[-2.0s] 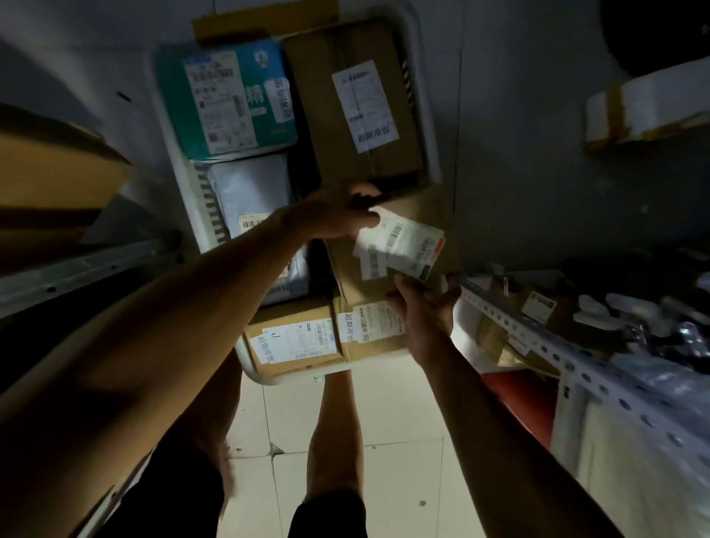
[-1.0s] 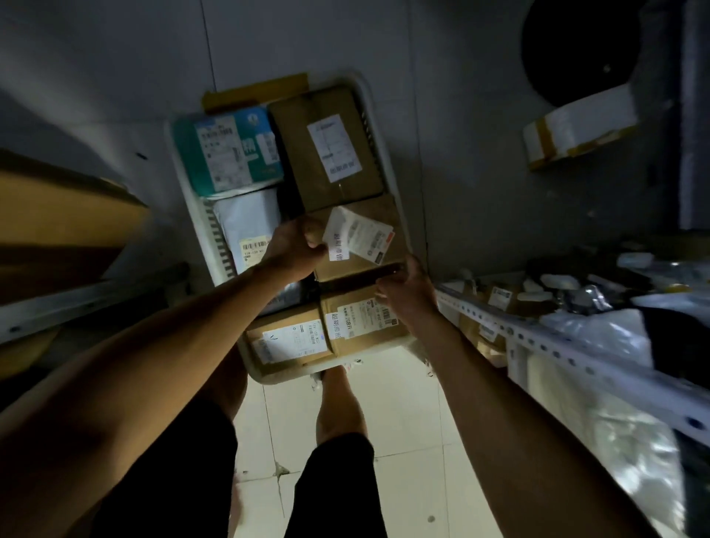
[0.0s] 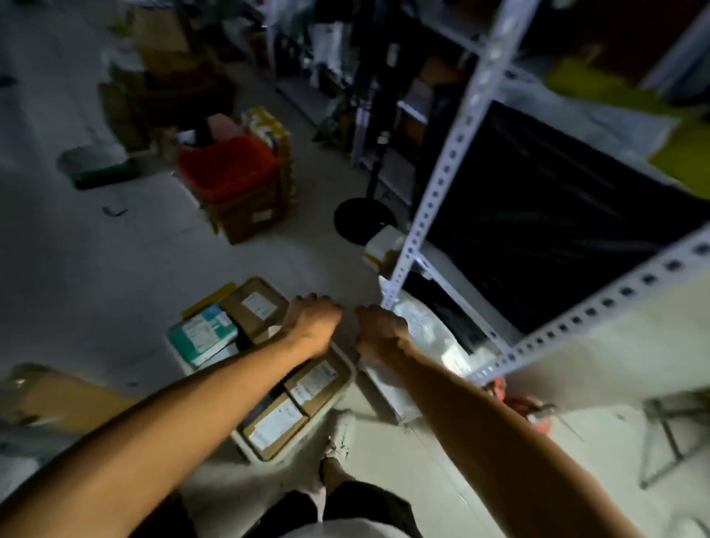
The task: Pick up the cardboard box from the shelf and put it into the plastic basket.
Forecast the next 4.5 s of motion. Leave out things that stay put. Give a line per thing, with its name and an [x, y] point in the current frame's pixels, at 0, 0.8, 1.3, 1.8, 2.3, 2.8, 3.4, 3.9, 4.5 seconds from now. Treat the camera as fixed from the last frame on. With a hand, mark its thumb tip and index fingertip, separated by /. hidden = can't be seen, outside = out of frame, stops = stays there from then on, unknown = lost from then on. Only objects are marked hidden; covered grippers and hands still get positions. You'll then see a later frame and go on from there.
left hand: [319, 327]/[330, 320] outside unknown
right hand: [359, 331]/[358, 315] outside unknown

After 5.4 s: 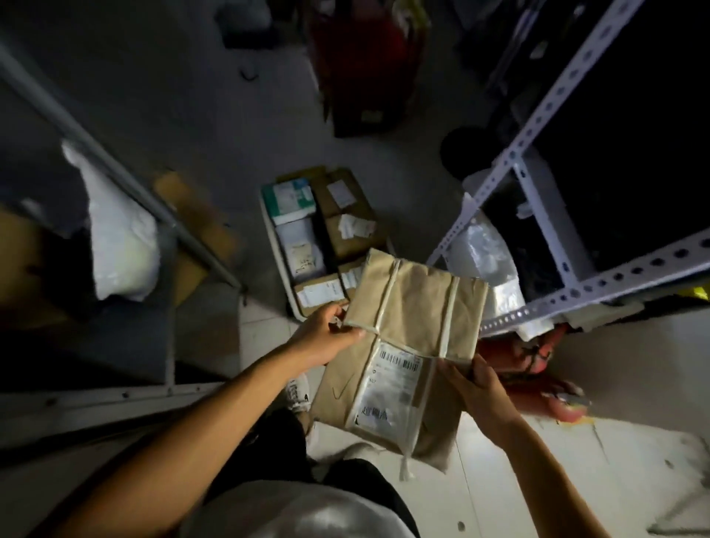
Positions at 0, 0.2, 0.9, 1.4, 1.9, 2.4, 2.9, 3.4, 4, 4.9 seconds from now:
flat brown parcel tied with white straps: [403, 355] [361, 313] [327, 225] [313, 204] [327, 191] stops
left hand: [371, 328]/[354, 319] [326, 293]/[307, 296] [295, 215]/[287, 215] [290, 175]/[291, 174] [314, 169]/[318, 163] [306, 186]/[313, 180] [322, 167]/[331, 165] [367, 172]/[386, 164] [534, 434]/[547, 444] unknown
right hand: [441, 362]/[438, 356] [389, 309]/[394, 299] [345, 210]/[355, 217] [322, 194]/[328, 204] [319, 195]/[329, 204] [323, 198]/[331, 199] [348, 183]/[349, 183] [408, 200]/[408, 198] outside/[572, 526] unknown

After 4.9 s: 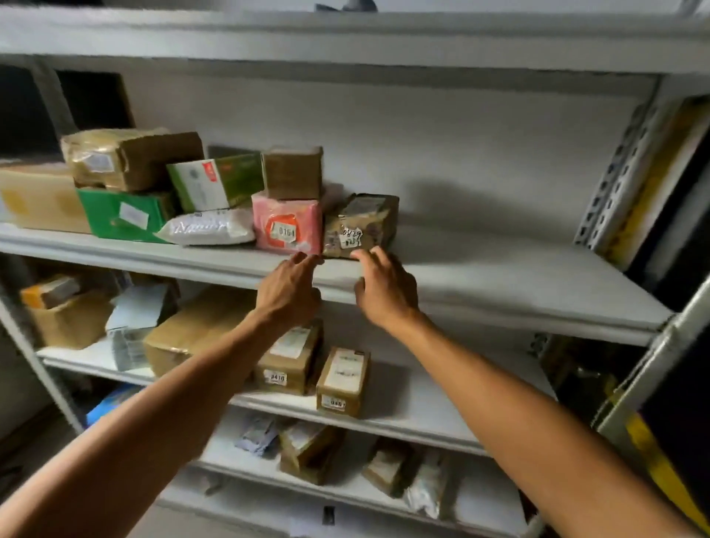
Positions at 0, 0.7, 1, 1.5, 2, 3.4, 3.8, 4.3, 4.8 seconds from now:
left hand: [313, 289]/[321, 254] [342, 254]/[330, 225] [343, 223]/[335, 239] [342, 242]/[339, 233] [336, 239]/[334, 213] unknown
right hand: [363, 280]/[353, 252] [359, 251]/[374, 219] [367, 264]/[376, 232] [372, 268]/[396, 251] [383, 225]/[395, 201] unknown

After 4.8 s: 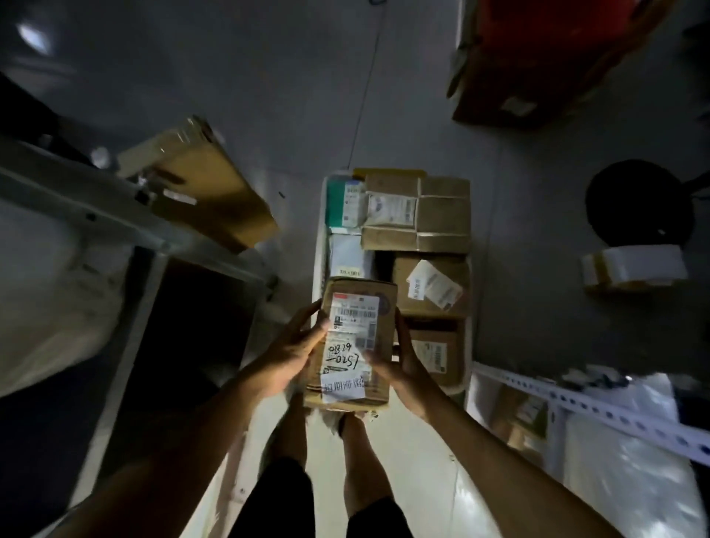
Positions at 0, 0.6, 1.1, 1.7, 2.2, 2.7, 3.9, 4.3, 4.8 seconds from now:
worn cardboard box with handwritten label: [352, 344] [349, 292] [346, 288] stops
left hand: [329, 323]/[333, 307] [331, 288]/[333, 271] [327, 301]/[329, 279] [406, 378]/[426, 376] outside unknown
right hand: [363, 353]/[390, 308] [352, 296]/[371, 279] [347, 300]/[356, 281] [441, 422]/[460, 400] outside unknown

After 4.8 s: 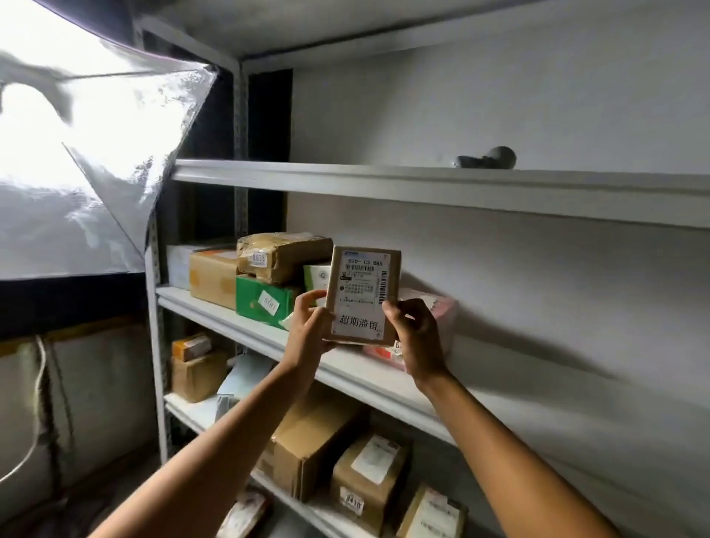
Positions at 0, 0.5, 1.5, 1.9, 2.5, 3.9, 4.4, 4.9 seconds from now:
small brown cardboard box with white label: [363, 295] [76, 446] hidden hidden hidden hidden hidden hidden
left hand: [335, 318]/[331, 297] [2, 485]/outside unknown
right hand: [381, 302]/[389, 314] [90, 452]/[131, 414] unknown

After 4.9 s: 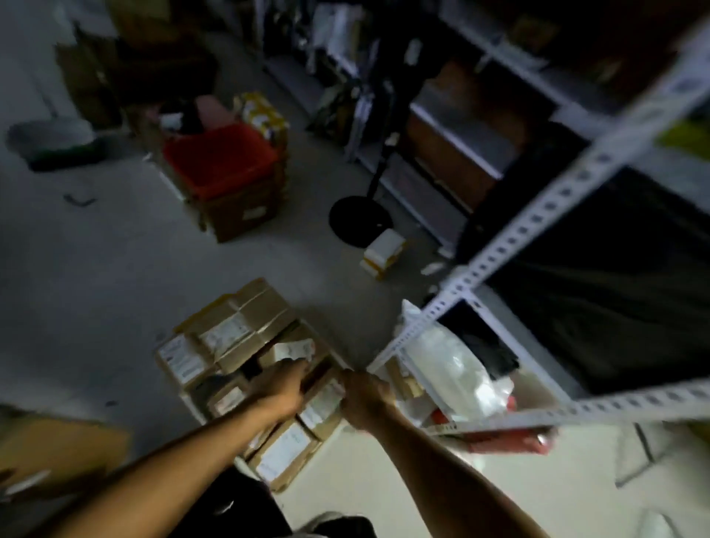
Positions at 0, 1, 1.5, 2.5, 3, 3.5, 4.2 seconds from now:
left hand: [305, 387]/[310, 368] outside outside unknown
right hand: [348, 394]/[344, 381] outside outside unknown

